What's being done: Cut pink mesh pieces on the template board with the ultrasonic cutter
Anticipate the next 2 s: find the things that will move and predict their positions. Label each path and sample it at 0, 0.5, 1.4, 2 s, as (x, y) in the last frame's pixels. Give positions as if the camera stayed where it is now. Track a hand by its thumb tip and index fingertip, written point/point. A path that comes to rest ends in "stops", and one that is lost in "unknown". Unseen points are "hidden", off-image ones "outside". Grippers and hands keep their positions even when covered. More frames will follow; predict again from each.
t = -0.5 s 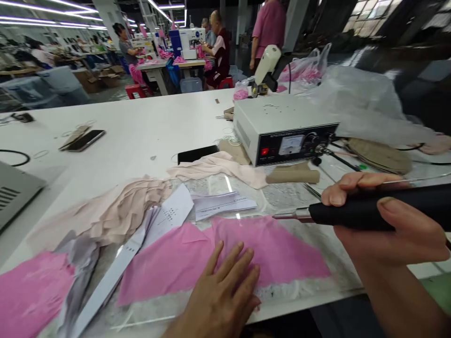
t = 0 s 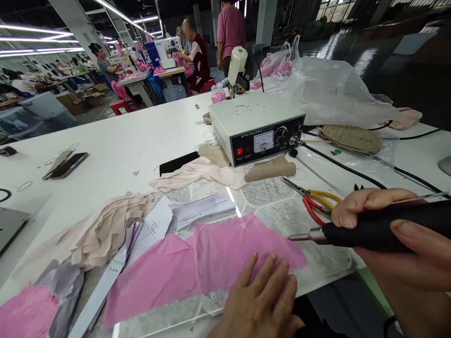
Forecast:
black ultrasonic cutter handpiece with metal tip: (345, 222) (390, 242) (384, 243) (384, 242)
left hand: (307, 323)/(297, 281) outside/(325, 286) outside/(326, 288) outside/(325, 290)

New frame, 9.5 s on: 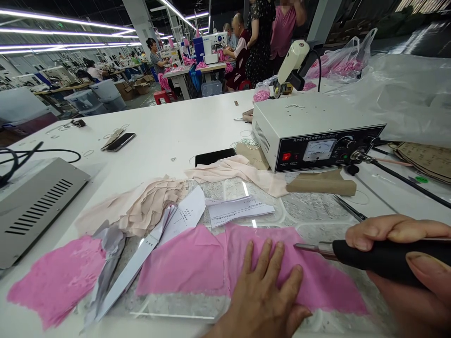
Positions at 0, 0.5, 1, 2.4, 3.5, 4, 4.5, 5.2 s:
black ultrasonic cutter handpiece with metal tip: (379, 257) (378, 255) (361, 253) (326, 246) (301, 236) (305, 242) (305, 249) (305, 261)
left hand: (310, 316)/(301, 267) (308, 312)/(301, 266) (313, 320)/(297, 265) (277, 307)/(261, 262) (272, 315)/(261, 271) (277, 331)/(260, 280) outside/(263, 297) outside/(265, 313)
right hand: (396, 250)/(394, 240) (378, 243)/(382, 237) (383, 247)/(381, 234) (330, 237)/(332, 228) (301, 229)/(302, 222) (304, 230)/(307, 222) unknown

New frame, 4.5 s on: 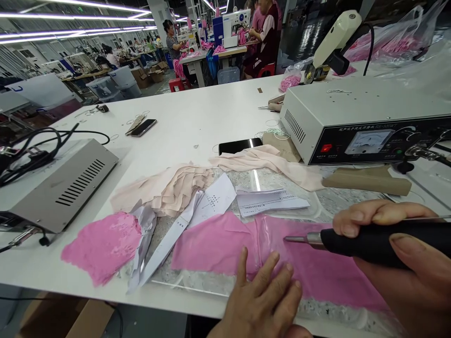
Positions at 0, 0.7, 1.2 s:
black ultrasonic cutter handpiece with metal tip: (372, 243) (376, 255) hidden
left hand: outside/(301, 286) outside/(302, 300) outside/(303, 306)

